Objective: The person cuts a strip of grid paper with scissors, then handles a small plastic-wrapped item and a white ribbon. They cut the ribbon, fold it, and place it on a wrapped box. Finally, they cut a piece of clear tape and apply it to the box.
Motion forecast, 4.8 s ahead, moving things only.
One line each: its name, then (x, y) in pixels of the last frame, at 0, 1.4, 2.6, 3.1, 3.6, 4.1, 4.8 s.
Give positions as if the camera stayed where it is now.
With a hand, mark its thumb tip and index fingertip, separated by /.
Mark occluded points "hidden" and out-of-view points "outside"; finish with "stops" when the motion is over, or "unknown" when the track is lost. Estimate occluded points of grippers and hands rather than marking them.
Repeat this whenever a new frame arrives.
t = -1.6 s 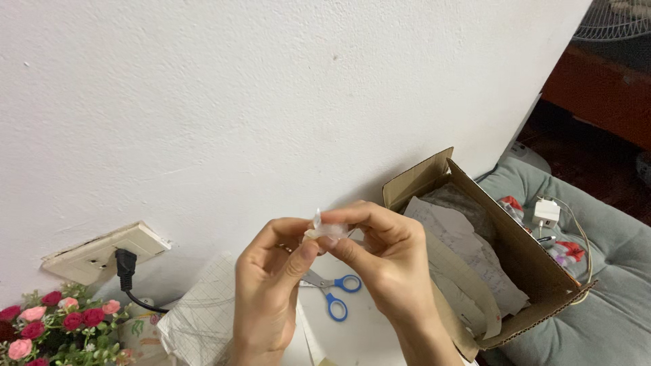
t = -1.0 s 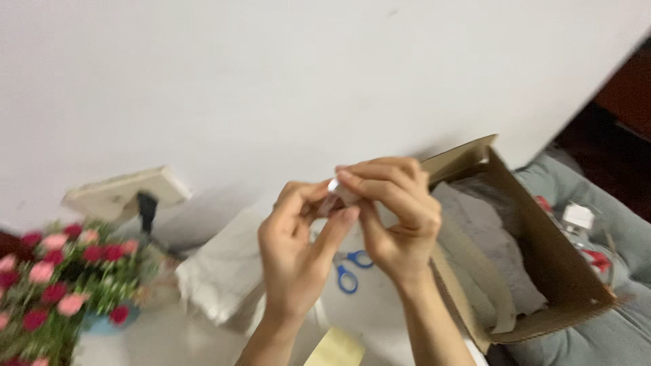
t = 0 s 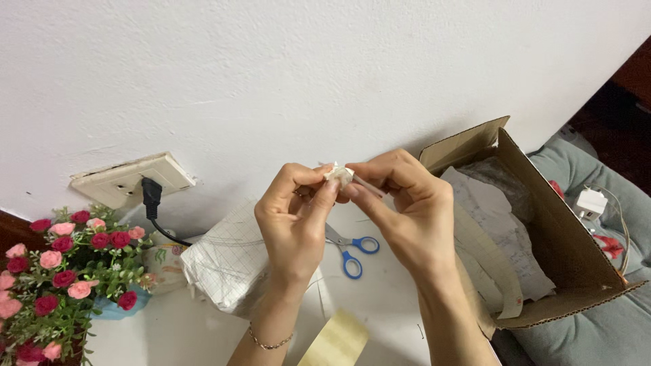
small folded white paper ribbon knot: (340, 176) (358, 184) hidden (369, 201) (366, 215) stops
left hand: (333, 178)/(331, 183) (359, 185)/(355, 177) (256, 185)/(243, 167) (294, 194)/(282, 182) stops
right hand: (349, 188)/(350, 172) (364, 183)/(363, 176) (375, 206)/(369, 201) (378, 197)/(374, 185) (305, 225)/(296, 204) (323, 209)/(321, 208) (385, 200)/(391, 198)

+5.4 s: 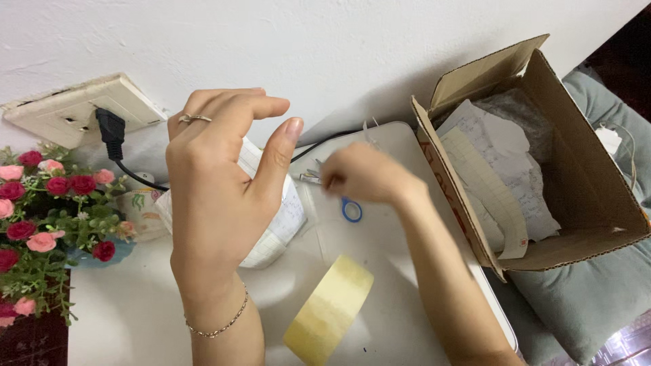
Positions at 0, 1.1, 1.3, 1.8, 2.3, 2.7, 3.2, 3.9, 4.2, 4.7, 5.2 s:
long narrow white paper strip: (320, 244) (320, 244) (320, 244) (320, 244) (320, 244) (323, 227) (318, 232) (338, 164) (390, 147) hidden hidden
left hand: (297, 125)/(277, 112) (308, 130)/(289, 118) (311, 131)/(292, 118) (313, 134)/(294, 119) (314, 132)/(295, 119) (315, 135)/(296, 120) (321, 139)/(303, 124) (328, 140)/(312, 119) (371, 159)/(375, 162) (316, 84)/(340, 95) (317, 82)/(339, 97)
right hand: (336, 190)/(330, 188) (381, 135)/(386, 129) (352, 142)/(350, 133) (324, 207)/(321, 203) (312, 198)/(306, 163) (312, 169)/(319, 166) (301, 193)/(313, 188) (371, 105)/(370, 107) (428, 79)/(421, 83) (555, 189)/(502, 166) (469, 140)/(478, 94)

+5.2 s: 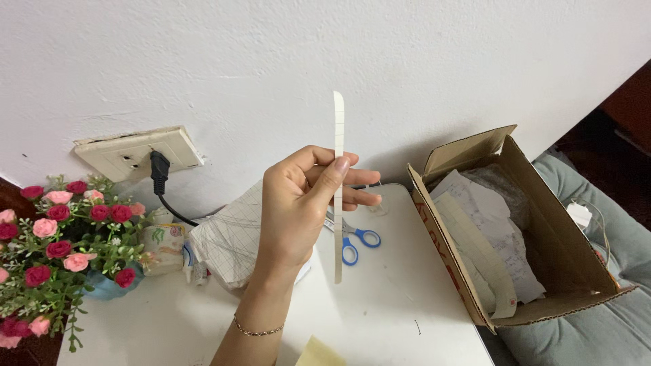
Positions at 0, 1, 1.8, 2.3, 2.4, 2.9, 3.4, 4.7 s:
long narrow white paper strip: (339, 185) (429, 162) (395, 187) (373, 169) hidden (451, 173) (486, 151) hidden
blue-handled scissors: (351, 235) (351, 235) (347, 237) (350, 232) (352, 230) (484, 152) (445, 159) (373, 197)
left hand: (342, 155)/(356, 166) (352, 169)/(357, 178) (342, 156)/(334, 146) (334, 154)/(336, 144) (331, 150)/(333, 140) (388, 186)/(392, 179) (380, 176)/(380, 166) (350, 162)/(355, 158)
right hand: (452, 204)/(457, 172) (438, 145)/(430, 149) (356, 241)/(362, 234) (359, 247)/(363, 233) (361, 243)/(361, 227) (424, 165)/(445, 137) (393, 178)/(406, 154) (356, 235)/(354, 212)

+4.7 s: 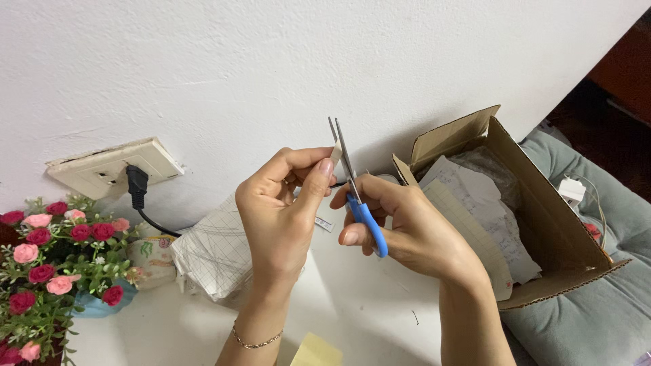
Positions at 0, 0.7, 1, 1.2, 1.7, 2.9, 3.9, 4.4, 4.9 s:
long narrow white paper strip: (334, 160) (332, 160) (332, 160) (315, 209) (302, 163) (315, 144) (279, 149) (290, 153) (286, 153)
blue-handled scissors: (355, 195) (354, 194) (355, 193) (369, 180) (410, 159) (441, 159) (359, 209) stops
left hand: (327, 162)/(332, 158) (328, 161)/(331, 159) (328, 161)/(331, 159) (322, 158)/(326, 156) (266, 144)/(263, 144) (350, 167)/(352, 172) (317, 159)/(319, 165) stops
right hand: (337, 236)/(337, 211) (334, 235)/(341, 215) (333, 234)/(344, 215) (339, 222)/(348, 195) (362, 197)/(375, 171) (376, 176)/(398, 149) (346, 266)/(338, 226) (342, 259)/(339, 227) (337, 258)/(342, 228)

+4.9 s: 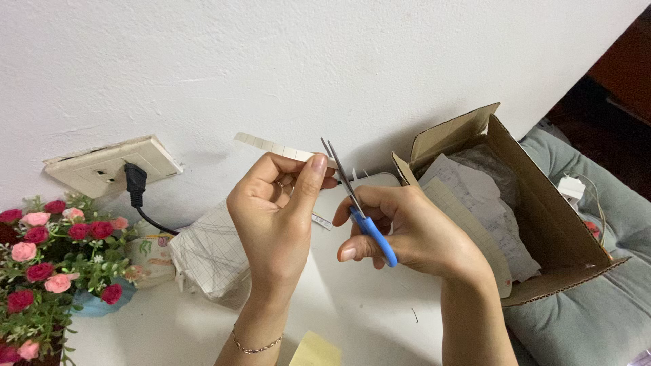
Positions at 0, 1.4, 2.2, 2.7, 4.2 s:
long narrow white paper strip: (285, 151) (324, 130) (326, 151) (324, 151) (342, 175)
blue-handled scissors: (357, 206) (357, 217) (334, 149) (339, 169) (368, 232)
left hand: (319, 158)/(321, 167) (339, 219)/(324, 240) (353, 183)/(346, 193) (346, 178)/(347, 182) (322, 254)/(316, 262)
right hand: (337, 257)/(341, 227) (358, 215)/(365, 205) (346, 187)/(355, 181) (351, 194)/(353, 186) (358, 180)/(354, 154)

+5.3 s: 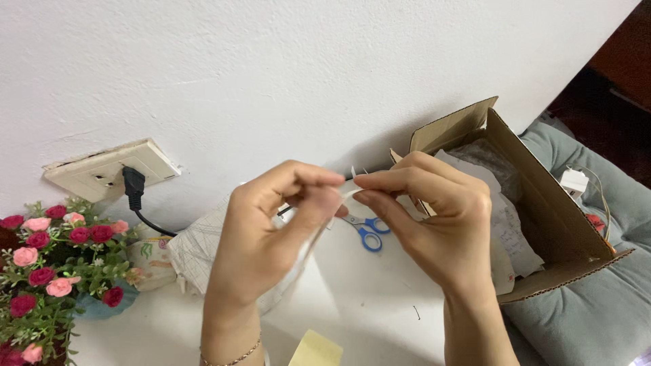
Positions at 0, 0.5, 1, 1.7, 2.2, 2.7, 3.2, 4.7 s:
long narrow white paper strip: (331, 208) (341, 199) (334, 152) (352, 167) (353, 184) (362, 177) (236, 209) (258, 195)
box wrapped in white grid paper: (203, 252) (203, 252) (203, 252) (203, 252) (203, 252) (203, 252) (203, 252) (293, 222)
left hand: (330, 191)/(344, 187) (348, 193)/(351, 200) (323, 167)/(334, 163) (358, 178)/(347, 153) (359, 183)/(355, 180) (366, 190)/(366, 193) (241, 226)/(230, 207) (259, 208)/(256, 203)
right hand: (363, 195)/(366, 179) (369, 182)/(371, 160) (382, 168)/(373, 165) (371, 175)/(368, 177) (358, 192)/(360, 166) (373, 172)/(374, 172) (327, 214)/(325, 167) (322, 213)/(318, 184)

